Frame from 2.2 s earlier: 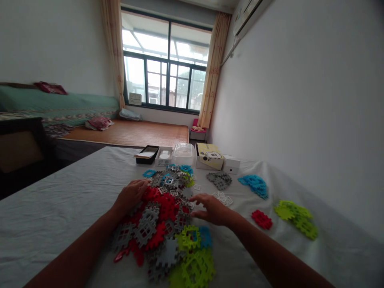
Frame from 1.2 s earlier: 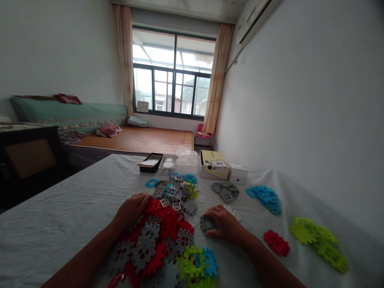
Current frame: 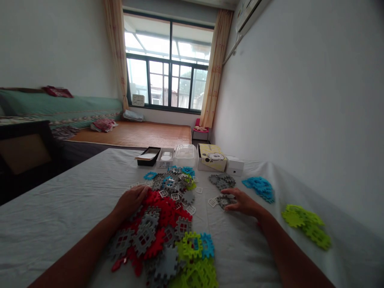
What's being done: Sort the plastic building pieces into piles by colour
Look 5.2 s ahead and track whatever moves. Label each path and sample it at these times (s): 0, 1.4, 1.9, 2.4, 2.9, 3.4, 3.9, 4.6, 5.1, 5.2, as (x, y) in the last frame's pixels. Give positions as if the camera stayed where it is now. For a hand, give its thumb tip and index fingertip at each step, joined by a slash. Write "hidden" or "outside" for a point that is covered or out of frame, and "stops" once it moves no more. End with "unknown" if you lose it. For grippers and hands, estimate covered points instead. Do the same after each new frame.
right hand: (227, 208)/(222, 194) (213, 197)/(209, 195) (201, 197)/(197, 195) (209, 188)/(209, 190) (214, 194)/(212, 194) (194, 216)/(191, 212) (212, 195)/(208, 195) (194, 203)/(190, 196) (191, 209)/(187, 206) (192, 208)/(186, 205)

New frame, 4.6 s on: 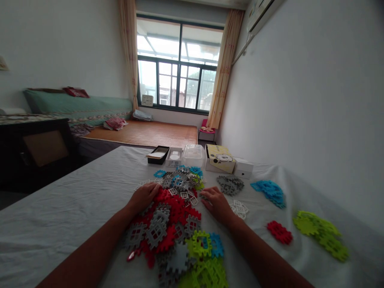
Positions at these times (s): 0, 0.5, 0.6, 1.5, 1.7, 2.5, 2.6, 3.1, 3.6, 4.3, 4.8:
right hand: (203, 202)/(199, 195) (199, 208)/(196, 204) (201, 207)/(195, 203) (224, 190)/(223, 193) (217, 194)/(214, 189) (218, 197)/(215, 194) (220, 194)/(217, 193) (232, 192)/(233, 197) (217, 193)/(216, 194) (211, 186)/(208, 186) (216, 190)/(212, 189)

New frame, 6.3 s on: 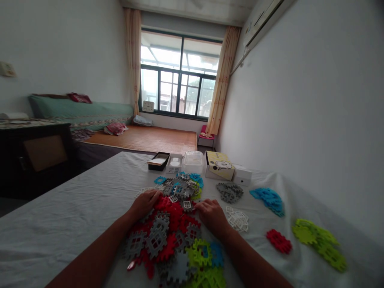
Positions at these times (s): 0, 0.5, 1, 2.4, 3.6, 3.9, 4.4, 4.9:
solid grey gear piece: hidden hidden hidden (205, 208) (207, 215) stops
left hand: (161, 192)/(163, 197) (161, 192)/(164, 191) (160, 178)/(161, 177) (153, 195)/(156, 198) stops
right hand: (199, 211)/(195, 210) (204, 207)/(199, 205) (205, 208)/(199, 207) (207, 216)/(206, 203) (211, 206)/(208, 209) (213, 207)/(210, 205) (207, 221)/(206, 208) (208, 221)/(207, 207)

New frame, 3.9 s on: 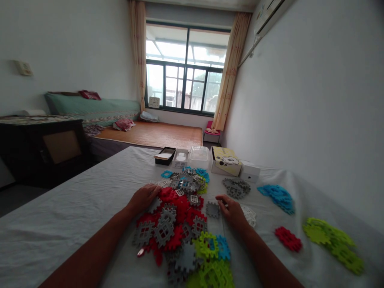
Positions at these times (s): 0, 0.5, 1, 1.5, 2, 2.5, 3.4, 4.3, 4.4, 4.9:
solid grey gear piece: (212, 210) (214, 209) (215, 208) (215, 209) (234, 191) hidden hidden hidden hidden hidden
grey lattice gear piece: hidden hidden hidden hidden hidden (199, 183) (239, 179) hidden hidden hidden
solid grey gear piece: hidden hidden hidden hidden hidden hidden hidden (199, 194) (197, 193) (209, 191)
right hand: (219, 201)/(216, 200) (213, 215)/(212, 202) (214, 215)/(214, 201) (215, 217)/(214, 199) (236, 187)/(240, 185) (202, 192)/(198, 176) (236, 177)/(239, 175) (204, 197)/(199, 192) (202, 198)/(198, 188) (212, 188)/(209, 184)

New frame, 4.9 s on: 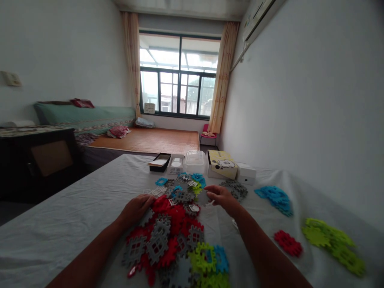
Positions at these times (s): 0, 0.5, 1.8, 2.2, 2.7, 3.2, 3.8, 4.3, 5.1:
solid grey gear piece: (205, 197) (235, 182) hidden hidden hidden hidden hidden hidden hidden
grey lattice gear piece: hidden hidden hidden (190, 208) (190, 208) (190, 206) (211, 190) (233, 181) hidden
right hand: (208, 194)/(205, 190) (238, 182)/(239, 179) (199, 209)/(190, 206) (221, 208)/(217, 205) (233, 211)/(230, 209) (195, 217)/(188, 210) (215, 187)/(214, 185) (231, 181)/(230, 176) (193, 201)/(189, 198)

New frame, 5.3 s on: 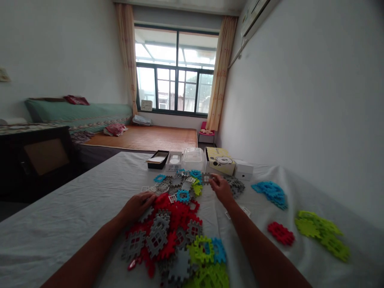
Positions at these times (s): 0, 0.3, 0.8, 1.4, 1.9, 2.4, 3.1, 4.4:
grey gear piece: (206, 178) (233, 178) hidden hidden hidden hidden hidden hidden
right hand: (211, 180)/(210, 178) (229, 178)/(232, 172) (191, 205)/(184, 197) (200, 188)/(197, 186) (240, 178)/(239, 175) (227, 193)/(223, 194) (194, 198)/(187, 194) (194, 201)/(187, 197)

